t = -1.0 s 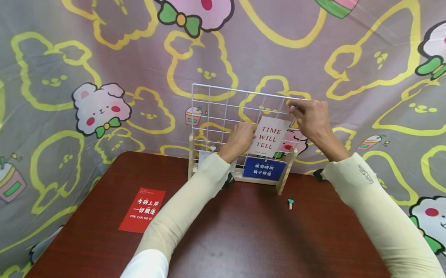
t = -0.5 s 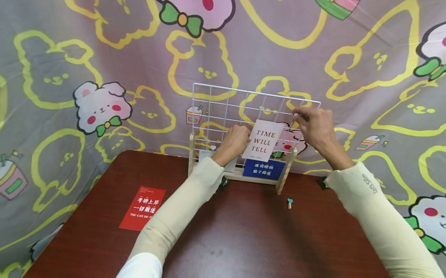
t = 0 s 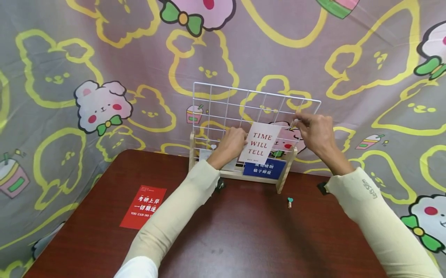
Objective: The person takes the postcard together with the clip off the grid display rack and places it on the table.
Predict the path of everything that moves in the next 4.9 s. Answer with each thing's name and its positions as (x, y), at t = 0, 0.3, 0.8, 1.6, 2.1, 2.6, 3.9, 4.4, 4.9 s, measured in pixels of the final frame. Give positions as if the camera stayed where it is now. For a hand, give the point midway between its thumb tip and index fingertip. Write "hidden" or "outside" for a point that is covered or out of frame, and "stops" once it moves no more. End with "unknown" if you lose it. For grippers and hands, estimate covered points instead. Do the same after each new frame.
white TIME WILL TELL postcard: (259, 144) (254, 147) (250, 149) (241, 155) (235, 159) (231, 163) (215, 176) (209, 182) (202, 188)
white heart wooden clip: (295, 122) (297, 127) (300, 133) (303, 145) (304, 152) (305, 157) (301, 174) (301, 179) (301, 183)
left hand: (247, 142) (241, 146) (238, 147) (228, 155) (222, 159) (218, 163) (202, 175) (196, 182) (189, 187)
right hand: (293, 119) (294, 123) (298, 128) (302, 141) (303, 148) (303, 154) (301, 171) (301, 175) (301, 179)

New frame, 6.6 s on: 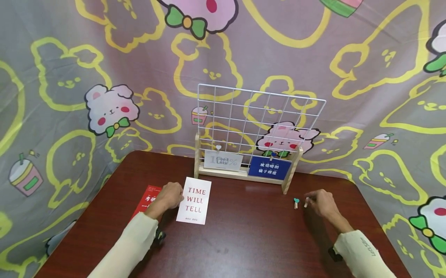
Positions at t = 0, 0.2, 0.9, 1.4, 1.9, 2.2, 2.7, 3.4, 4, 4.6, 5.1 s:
white TIME WILL TELL postcard: (194, 201) (193, 202) (190, 207) (186, 211) (183, 213) stops
left hand: (179, 199) (178, 200) (175, 205) (173, 208) (169, 211) (168, 210) (168, 210) (168, 210) (170, 208) (177, 200) (185, 196)
right hand: (307, 199) (307, 201) (305, 202) (304, 201) (304, 203) (304, 203) (305, 204) (306, 204) (307, 204) (308, 194) (300, 188)

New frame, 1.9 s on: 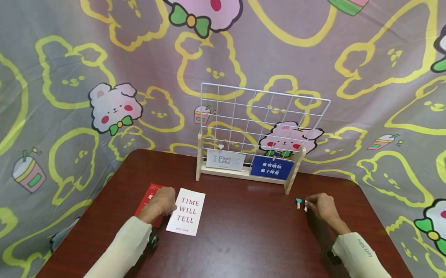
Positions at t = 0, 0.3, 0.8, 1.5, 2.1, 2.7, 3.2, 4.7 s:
left hand: (172, 209) (171, 208) (170, 209) (171, 209) (172, 207) (180, 199) (188, 194) (205, 182)
right hand: (306, 203) (306, 203) (307, 204) (309, 205) (309, 204) (311, 194) (302, 188) (274, 176)

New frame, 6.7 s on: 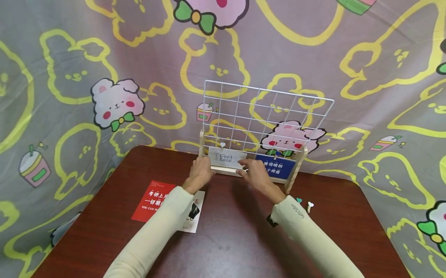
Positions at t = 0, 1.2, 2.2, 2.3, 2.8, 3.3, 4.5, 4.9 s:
left hand: (211, 171) (212, 164) (213, 161) (213, 161) (211, 157) (212, 157) (209, 154) (209, 153)
right hand: (237, 166) (224, 156) (220, 148) (220, 148) (219, 146) (219, 147) (221, 143) (221, 143)

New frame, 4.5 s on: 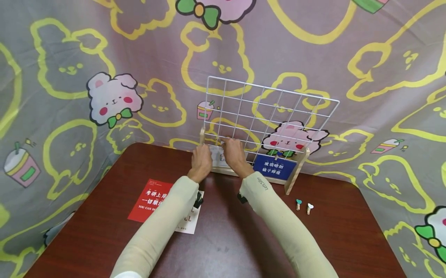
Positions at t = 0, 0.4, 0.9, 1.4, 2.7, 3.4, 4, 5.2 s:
white Good Luck postcard: (220, 158) (221, 158) (220, 159) (221, 159) (223, 163) (225, 168) (227, 174) (233, 185)
white heart wooden clip: (222, 144) (223, 144) (222, 145) (222, 145) (225, 145) (235, 147) (243, 152) (259, 168)
left hand: (209, 154) (209, 153) (209, 153) (209, 153) (208, 156) (208, 160) (209, 165) (214, 175)
right hand: (222, 142) (221, 142) (221, 143) (221, 145) (224, 144) (234, 145) (243, 151) (258, 165)

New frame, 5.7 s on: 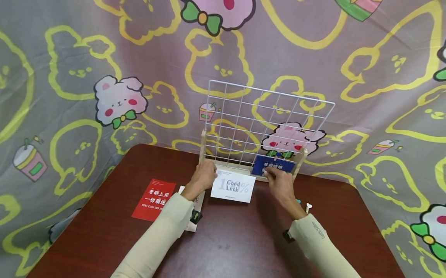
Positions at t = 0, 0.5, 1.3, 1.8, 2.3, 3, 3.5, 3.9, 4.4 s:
white Good Luck postcard: (233, 186) (234, 190) (232, 193) (231, 195) (230, 195) (228, 196) (228, 198) stops
white heart wooden clip: (266, 172) (276, 181) (287, 186) (298, 190) (306, 195) (318, 204) (320, 208) (319, 211) (319, 211)
left hand: (215, 177) (216, 180) (214, 184) (211, 184) (210, 184) (208, 186) stops
right hand: (265, 171) (275, 178) (287, 185) (298, 187) (307, 191) (320, 201) (321, 206) stops

